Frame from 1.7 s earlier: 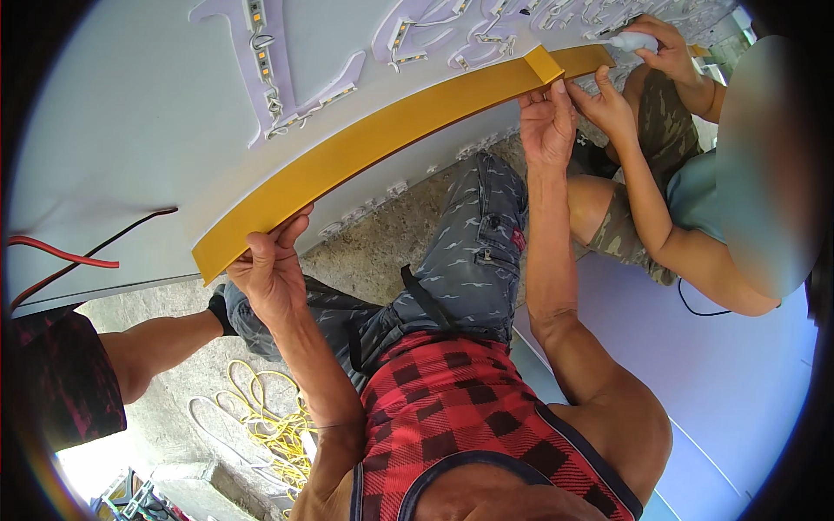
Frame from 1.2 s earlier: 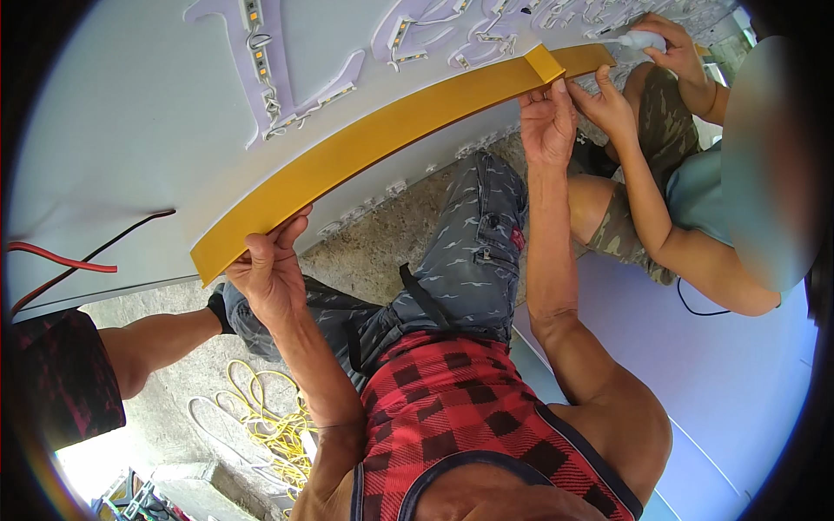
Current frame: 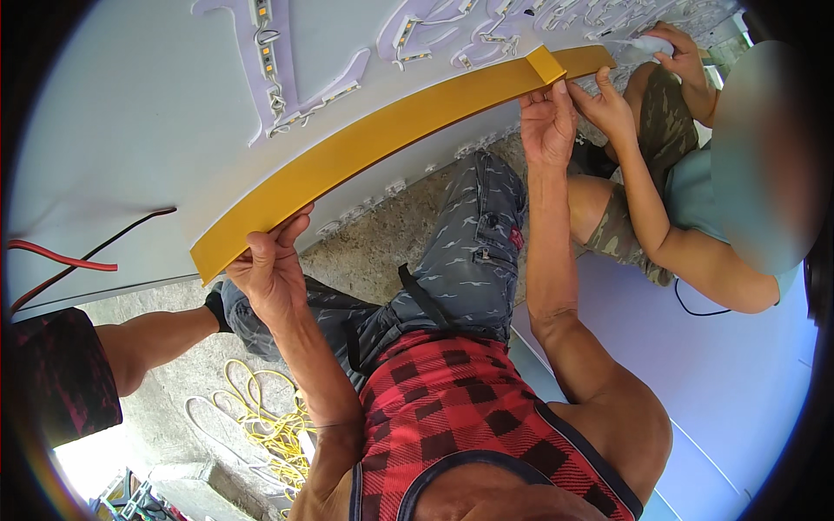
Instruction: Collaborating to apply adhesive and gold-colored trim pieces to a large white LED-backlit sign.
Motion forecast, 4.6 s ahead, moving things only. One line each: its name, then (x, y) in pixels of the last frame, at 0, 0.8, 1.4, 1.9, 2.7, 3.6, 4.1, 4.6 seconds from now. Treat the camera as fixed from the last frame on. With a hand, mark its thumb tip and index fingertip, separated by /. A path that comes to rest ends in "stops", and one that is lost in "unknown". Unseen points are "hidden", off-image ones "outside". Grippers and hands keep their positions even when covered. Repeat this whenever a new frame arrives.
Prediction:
long gold trim strip: (394, 126) (394, 125) (388, 130) (384, 136) (378, 138) (376, 141) (376, 139) (383, 137)
left hand: (252, 241)/(259, 203) (250, 240)/(259, 202) (251, 240)/(258, 203) (263, 231)/(273, 201) (263, 227)/(269, 200) (261, 239)/(258, 209) stops

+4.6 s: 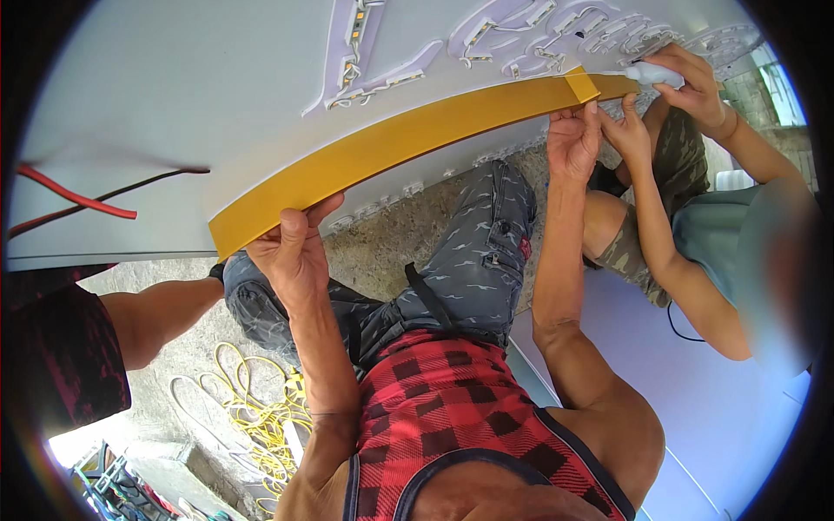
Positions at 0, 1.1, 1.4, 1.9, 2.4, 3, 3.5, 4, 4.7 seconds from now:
long gold trim strip: (417, 130) (416, 124) (400, 108) (442, 140) (453, 115) (390, 138) (427, 102) (444, 72) (392, 130)
right hand: (595, 106)/(588, 86) (586, 102)/(581, 83) (584, 91)/(578, 72) (589, 123)/(580, 100) (594, 108)/(592, 91) (595, 105)/(582, 85) (576, 81)/(568, 69) (562, 54)/(556, 46) (572, 100)/(565, 85)

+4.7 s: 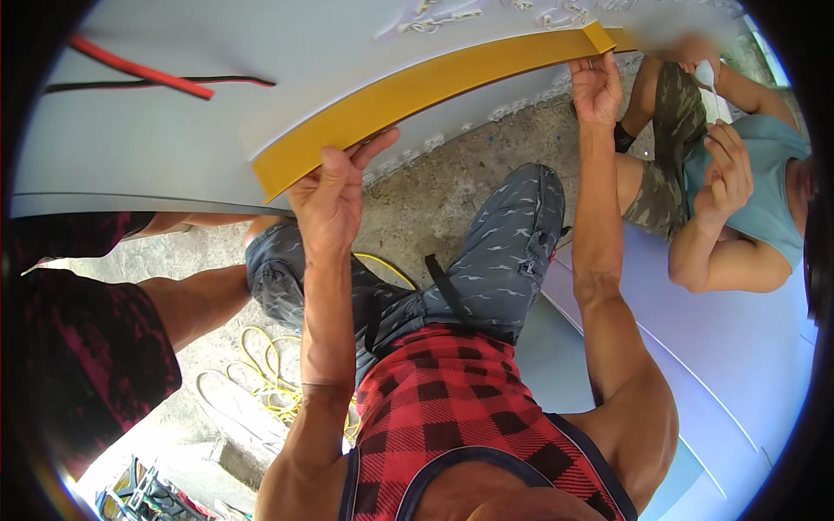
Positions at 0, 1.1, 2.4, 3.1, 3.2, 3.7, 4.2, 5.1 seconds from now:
long gold trim strip: (437, 81) (434, 71) (356, 113) (351, 117) (351, 115) (342, 117) (343, 115) (352, 109)
right hand: (613, 56)/(604, 40) (628, 51)/(618, 33) (433, 74)/(381, 32) (436, 71)/(377, 36) (436, 72)/(374, 36) (436, 73)/(376, 36) (438, 70)/(380, 32) (471, 53)/(414, 9)

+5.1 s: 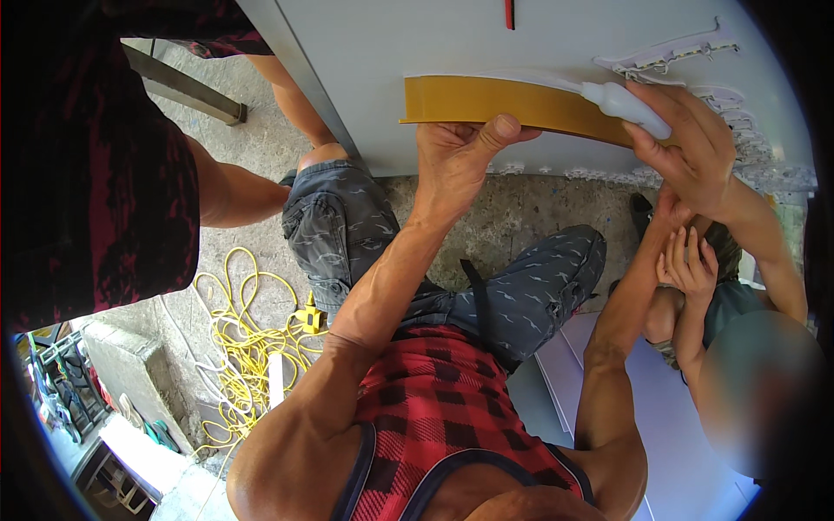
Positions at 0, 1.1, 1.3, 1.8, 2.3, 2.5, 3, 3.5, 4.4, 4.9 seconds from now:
long gold trim strip: (550, 108) (574, 112) (575, 113) (577, 114) (578, 114) (577, 113) (577, 113) (573, 112) stops
left hand: (513, 116)/(520, 98) (506, 115)/(516, 100) (505, 114)/(516, 102) (502, 112)/(514, 99) (500, 114)/(511, 98) (499, 112)/(509, 99) (507, 114)/(513, 114) (506, 116)/(507, 119) stops
right hand: (640, 127)/(641, 82) (656, 134)/(656, 93) (659, 135)/(660, 97) (665, 141)/(668, 105) (675, 146)/(675, 110) (677, 147)/(678, 110) (685, 154)/(687, 116) (689, 158)/(694, 125) (679, 156)/(683, 131) (685, 168)/(701, 142)

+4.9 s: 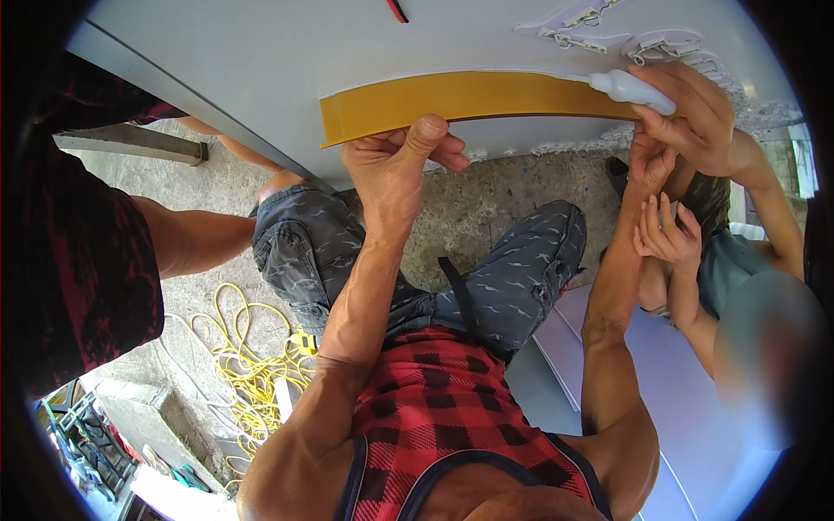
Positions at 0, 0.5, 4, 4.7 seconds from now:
right hand: (651, 128)/(664, 97) (681, 131)/(689, 97) (690, 137)/(692, 97) (699, 142)/(699, 102)

